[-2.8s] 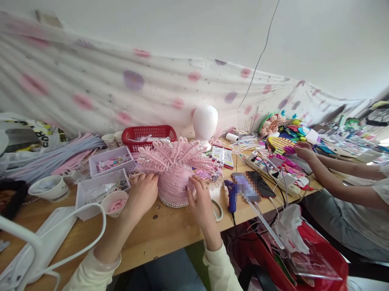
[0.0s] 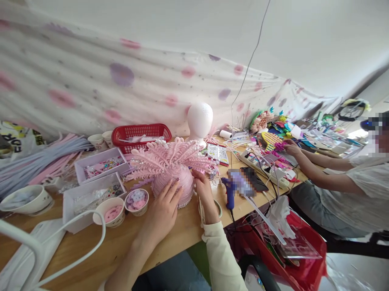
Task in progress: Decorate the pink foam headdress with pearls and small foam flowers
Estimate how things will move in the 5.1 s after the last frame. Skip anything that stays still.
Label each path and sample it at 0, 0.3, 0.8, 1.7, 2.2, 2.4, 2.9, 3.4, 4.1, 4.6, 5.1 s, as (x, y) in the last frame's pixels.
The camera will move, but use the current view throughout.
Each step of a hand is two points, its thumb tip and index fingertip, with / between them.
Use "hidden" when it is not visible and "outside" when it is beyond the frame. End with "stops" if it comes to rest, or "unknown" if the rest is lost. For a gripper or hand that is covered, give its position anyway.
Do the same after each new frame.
white printed paper cup: (111, 213) (111, 213) (114, 221) (119, 216) (101, 214) (101, 215) (101, 216) (96, 210) (89, 252) (82, 280) (57, 262)
white printed paper cup: (137, 202) (137, 202) (133, 205) (131, 213) (148, 198) (163, 199) (177, 215) (183, 218) (136, 242) (72, 260) (48, 252)
left hand: (173, 203)/(185, 188) (153, 214)/(161, 205) (120, 220)/(105, 202) (117, 223)/(113, 210) (89, 215)/(87, 200) unknown
right hand: (196, 180)/(190, 170) (198, 192)/(197, 186) (142, 220)/(149, 194) (134, 200)/(141, 189) (152, 186)/(160, 177) (177, 181)/(173, 185) (180, 199)/(171, 201) (187, 201)/(173, 199) (157, 235)/(136, 230) outside/(87, 233) (151, 223)/(156, 217)

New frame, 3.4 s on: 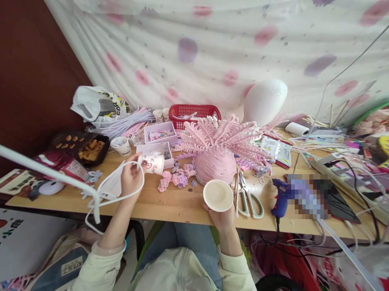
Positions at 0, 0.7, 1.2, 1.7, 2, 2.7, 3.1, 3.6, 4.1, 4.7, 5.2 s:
white printed paper cup: (153, 163) (145, 189) (140, 202) (130, 186) (129, 185) stops
white printed paper cup: (218, 197) (180, 195) (143, 186) (128, 178) (127, 177) stops
left hand: (146, 163)/(143, 157) (142, 194)/(136, 180) (141, 208)/(147, 187) (136, 185)/(127, 182) (137, 196)/(124, 185) (193, 190)/(195, 189) (190, 183)/(191, 187) (190, 185)/(190, 193) (193, 184)/(190, 195) (190, 186)/(189, 198) (193, 188)/(190, 202)
right hand: (225, 184)/(210, 178) (193, 198)/(176, 188) (132, 209)/(147, 174) (189, 188)/(192, 186) (226, 184)/(213, 185) (242, 226)/(243, 220) (219, 207)/(216, 205) (196, 187)/(194, 199) (196, 183)/(194, 196) (197, 185)/(196, 199) (200, 189)/(197, 199)

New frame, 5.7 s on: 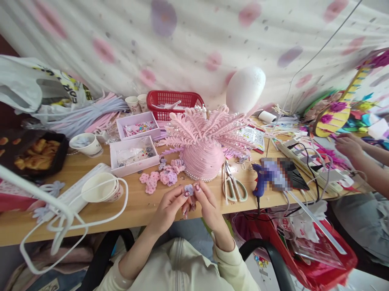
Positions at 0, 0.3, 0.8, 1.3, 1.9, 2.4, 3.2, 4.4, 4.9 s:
blue hot glue gun: (263, 177) (263, 177) (263, 177) (263, 177) (263, 177) (263, 177) (265, 178) hidden (262, 224)
small pale blue flower: (189, 190) (190, 189) (192, 185) (197, 184) (202, 180) (212, 189) (202, 200) (202, 205) (201, 204)
left hand: (189, 192)/(189, 205) (181, 184)/(185, 195) (189, 184)/(189, 191) (191, 178)/(191, 185) (202, 178)/(198, 182) (210, 183)/(206, 189) (192, 198)/(196, 203) (189, 208)/(197, 213) (189, 208)/(198, 211)
right hand: (196, 185)/(192, 198) (195, 186)/(195, 197) (197, 186)/(193, 198) (200, 187)/(193, 198) (206, 185)/(199, 195) (221, 196)/(216, 202) (257, 180)/(263, 185) unknown

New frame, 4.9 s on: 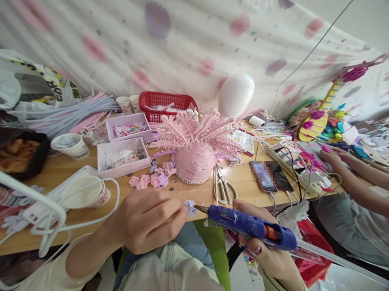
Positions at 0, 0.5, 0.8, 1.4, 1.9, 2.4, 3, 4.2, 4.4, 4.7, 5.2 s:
blue hot glue gun: (249, 226) (250, 214) (262, 196) (256, 182) (254, 180) (253, 180) (252, 178) (253, 181) (260, 190) (245, 196) (225, 196)
small pale blue flower: (190, 208) (189, 205) (190, 192) (196, 145) (192, 145) stops
left hand: (178, 212)/(187, 215) (173, 214)/(187, 213) (171, 190)/(185, 193) (200, 147)/(191, 148) (195, 147)/(188, 150) (184, 146)/(181, 146) (192, 156)/(193, 146) (131, 161)/(132, 160) (133, 172)/(127, 174) (140, 174)/(134, 187) (141, 178)/(136, 187)
right hand: (254, 249)/(241, 239) (247, 222)/(232, 216) (261, 191)/(251, 198) (255, 176)/(247, 179) (253, 175)/(245, 179) (252, 175)/(243, 180) (250, 174)/(243, 179) (253, 177)/(246, 181) (258, 184)/(252, 187) (241, 193)/(235, 196) (220, 196)/(218, 202)

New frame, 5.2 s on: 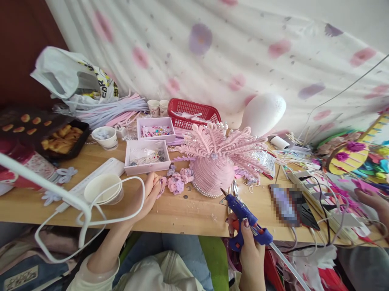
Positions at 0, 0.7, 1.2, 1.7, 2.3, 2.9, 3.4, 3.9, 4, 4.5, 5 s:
blue hot glue gun: (245, 218) (246, 216) (270, 223) (271, 205) (275, 208) (275, 208) (275, 208) (271, 205) (270, 203) (292, 233) (272, 229)
left hand: (162, 180)/(156, 188) (180, 197)/(168, 199) (185, 201)/(175, 205) (189, 207)/(192, 202) (206, 232)/(218, 224) (205, 216)/(205, 218) (180, 209)/(171, 218) (162, 206)/(165, 198) (162, 200)/(165, 196) (158, 184)/(164, 184) (162, 182)/(163, 192)
right hand: (240, 217)/(234, 223) (243, 213)/(236, 218) (266, 215)/(257, 220) (261, 204)/(266, 211) (217, 221)/(217, 234) (253, 245)/(240, 246) outside (258, 201)/(259, 208) (260, 201)/(259, 209) (273, 226)/(268, 231) (251, 226)/(252, 228)

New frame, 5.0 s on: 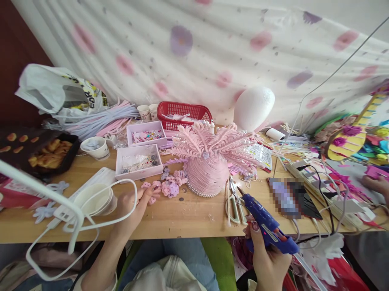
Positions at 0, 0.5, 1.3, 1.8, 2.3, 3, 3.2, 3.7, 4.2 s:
blue hot glue gun: (266, 225) (246, 222) (226, 238) (226, 241) (227, 240) (232, 248) (236, 248) (270, 216) (272, 205)
small lilac flower: (173, 189) (175, 190) (185, 208) (185, 209) (185, 212) (187, 210) (190, 212) (207, 203) (200, 161)
left hand: (153, 187)/(156, 197) (169, 189)/(170, 190) (169, 209)/(180, 210) (171, 209)/(181, 212) (172, 211)/(180, 214) (174, 210)/(180, 214) (178, 210)/(184, 217) (191, 196)/(196, 201) (200, 164)/(195, 164)
right hand: (248, 223)/(250, 225) (232, 225)/(234, 222) (217, 243)/(216, 247) (217, 246)/(220, 230) (218, 244)/(216, 244) (224, 256)/(215, 248) (228, 256)/(214, 245) (260, 210)/(249, 214) (267, 199)/(255, 202)

